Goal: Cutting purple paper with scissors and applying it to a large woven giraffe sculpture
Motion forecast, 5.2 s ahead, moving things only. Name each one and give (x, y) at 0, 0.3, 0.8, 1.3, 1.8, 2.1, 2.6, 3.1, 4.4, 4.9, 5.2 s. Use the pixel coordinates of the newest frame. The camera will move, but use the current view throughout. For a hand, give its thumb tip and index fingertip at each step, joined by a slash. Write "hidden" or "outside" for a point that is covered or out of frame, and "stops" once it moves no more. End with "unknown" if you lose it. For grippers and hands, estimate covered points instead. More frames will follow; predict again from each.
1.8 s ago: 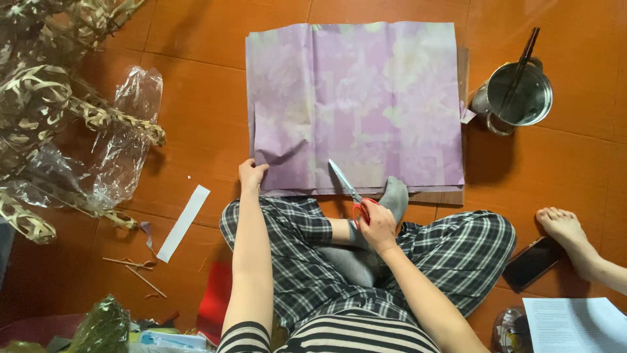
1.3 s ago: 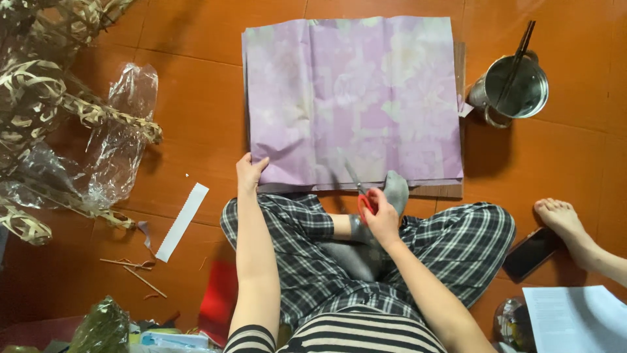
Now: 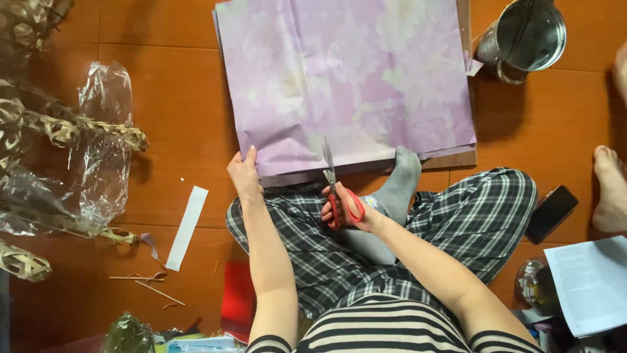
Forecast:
red-handled scissors: (332, 182) (329, 181) (328, 164) (323, 138) (322, 120) (321, 99) (317, 74) (309, 39) (385, 140) (403, 175) (402, 180)
large purple floral paper sheet: (345, 76) (345, 75) (353, 72) (358, 74) (361, 81) (363, 81) (365, 85) (362, 77) (391, 67) stops
long purple floral paper strip: hidden hidden hidden hidden hidden hidden hidden hidden (145, 46) (177, 104) (190, 107)
left hand: (253, 141)/(253, 148) (251, 148)/(251, 153) (254, 142)/(255, 148) (261, 146)/(262, 148) (275, 151)/(269, 148) (270, 146)/(267, 142) (269, 146)/(268, 140) (257, 142)/(263, 138) (183, 112)/(185, 107) (216, 157)/(214, 156) (213, 161)/(217, 163)
right hand: (339, 181)/(323, 192) (323, 191)/(320, 204) (323, 164)/(323, 180) (313, 138)/(317, 155) (314, 122)/(318, 133) (315, 97)/(316, 114) (305, 76)/(308, 93) (301, 40)/(303, 64) (382, 138)/(376, 155) (400, 176)/(390, 189) (398, 179)/(388, 191)

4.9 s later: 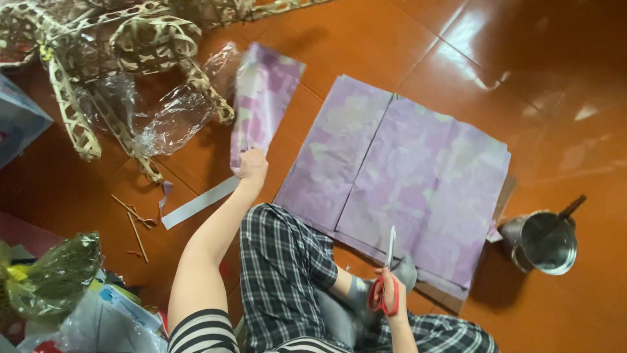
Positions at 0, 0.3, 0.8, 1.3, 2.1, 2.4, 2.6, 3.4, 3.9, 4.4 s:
red-handled scissors: (388, 267) (385, 270) (386, 273) (366, 274) (348, 302) (359, 271) (358, 266) (382, 238) (392, 208) (396, 191)
large purple floral paper sheet: (421, 186) (421, 186) (423, 193) (398, 183) (393, 189) (393, 192) (394, 190) (406, 180) (406, 180) (401, 176)
long purple floral paper strip: (263, 106) (269, 114) (283, 119) stops
left hand: (258, 158)/(257, 156) (253, 159)/(255, 162) (344, 222)/(333, 206) (312, 201)/(307, 200) (352, 228)/(335, 230) (350, 229)/(334, 231) (349, 228)/(333, 231) (359, 223)/(347, 225) (357, 217)/(348, 222) (354, 219)/(346, 216)
right hand: (386, 266)/(372, 272) (383, 267)/(369, 272) (379, 273)/(369, 275) (353, 280)/(354, 274) (353, 303)/(334, 304) (362, 274)/(344, 270) (356, 267)/(343, 266) (380, 236)/(369, 236) (390, 204)/(376, 209) (388, 187)/(382, 195)

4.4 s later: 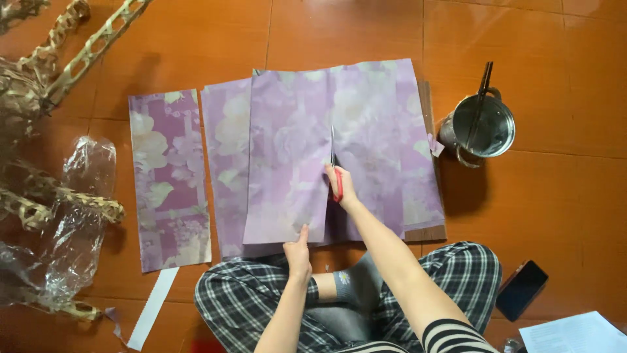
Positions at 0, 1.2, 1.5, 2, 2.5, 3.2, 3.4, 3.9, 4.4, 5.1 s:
red-handled scissors: (334, 163) (331, 98) (331, 99) (398, 166) (398, 292) (353, 264) (345, 247) (336, 238) (327, 224) (319, 189)
large purple floral paper sheet: (325, 152) (328, 157) (326, 160) (377, 119) stops
purple floral paper rectangle: hidden hidden hidden (376, 142) (388, 183) (377, 180) (369, 181) (365, 176) (360, 178) (356, 176)
left hand: (308, 221)/(302, 221) (310, 229)/(305, 227) (309, 229)/(307, 229) (261, 221)/(260, 217) (239, 204)/(243, 199) (309, 210)/(303, 212) (304, 215)/(301, 218) stops
right hand: (325, 164)/(325, 175) (322, 103)/(336, 120) (318, 107)/(326, 119) (376, 156)/(377, 158) (367, 275)/(364, 281) (346, 260)/(336, 268) (338, 248)/(328, 256) (325, 241)/(320, 253) (317, 225)/(312, 235) (313, 191)/(315, 204)

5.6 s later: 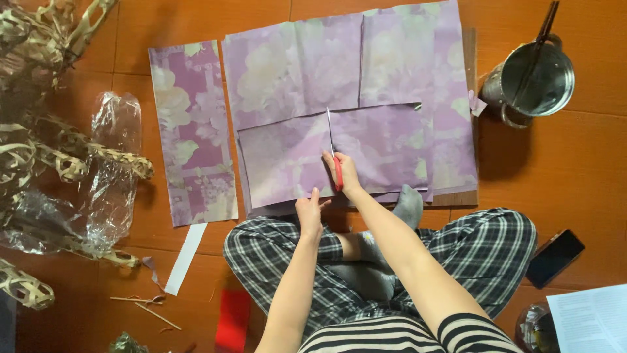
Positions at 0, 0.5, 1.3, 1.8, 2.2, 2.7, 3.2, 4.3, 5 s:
red-handled scissors: (333, 152) (330, 148) (430, 156) (433, 163) stops
purple floral paper rectangle: (378, 149) (369, 151) (369, 151) (353, 146) (348, 139) (345, 142) (345, 167) (363, 160) (361, 163)
purple floral paper rectangle: (287, 161) (281, 159) (252, 145) (246, 148) stops
left hand: (315, 188)/(315, 194) (314, 178)/(315, 186) (283, 160)/(288, 164) (330, 153)/(321, 155) (325, 158)/(315, 150) (322, 154)/(297, 139) (308, 185)/(311, 169) (321, 172)/(310, 178) (327, 166)/(326, 155)
right hand: (324, 153)/(326, 164) (318, 150)/(322, 157) (413, 166)/(417, 162) (365, 178)/(370, 159) (357, 187)/(366, 157) (358, 189)/(366, 159) (388, 190)/(375, 173) (388, 169)/(386, 158) (384, 170)/(383, 156)

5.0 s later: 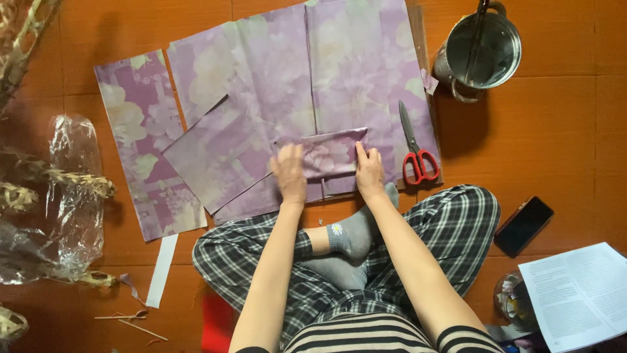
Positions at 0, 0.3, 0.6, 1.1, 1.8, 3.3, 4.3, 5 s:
red-handled scissors: (413, 147) (413, 147) (413, 147) (413, 147) (413, 147) (418, 133) (357, 271) (354, 273)
purple floral paper rectangle: (323, 154) (326, 155) (323, 152) (321, 152) (291, 199) (298, 213) (295, 234) (302, 251)
left hand: (301, 159)/(298, 148) (323, 158)/(318, 137) (320, 165)/(312, 142) (293, 178)/(296, 153) (279, 198)/(279, 199) (293, 224)/(297, 223) (295, 258)/(294, 260) (302, 284)/(295, 286)
right hand: (358, 157)/(356, 142) (353, 150)/(350, 139) (328, 155)/(323, 134) (346, 170)/(332, 155) (310, 238)/(313, 239) (409, 145)/(423, 129) (358, 288)/(343, 267) (361, 287)/(357, 281)

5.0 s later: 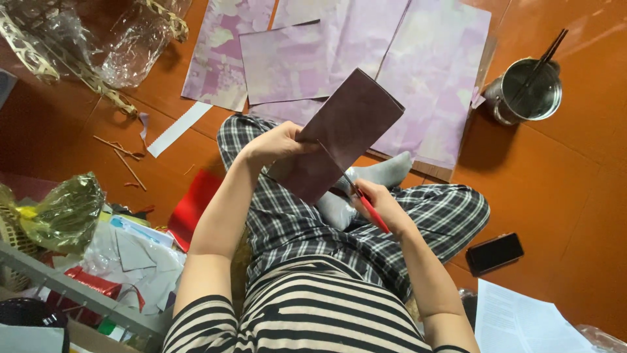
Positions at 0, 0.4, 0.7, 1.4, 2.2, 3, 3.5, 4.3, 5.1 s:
red-handled scissors: (355, 188) (357, 176) (358, 169) (361, 138) (338, 132) (374, 124) (396, 118) stops
purple floral paper rectangle: (335, 135) (350, 140) (352, 129) (351, 132) (349, 119) (330, 119) (337, 113) (351, 153) (582, 186)
left hand: (326, 153)/(320, 152) (337, 158)/(336, 155) (343, 145)/(340, 146) (348, 135)/(339, 135) (339, 127)/(333, 127) (319, 118)/(317, 115) (323, 127)/(323, 122) (316, 128)/(317, 121) (355, 126)/(349, 111)
right hand: (353, 205)/(352, 198) (347, 194)/(344, 183) (347, 186)/(343, 174) (343, 159)/(337, 169) (331, 120)/(334, 121) (348, 139)/(363, 133) (384, 128)/(366, 128) (385, 159)/(385, 153) (561, 211)/(558, 203)

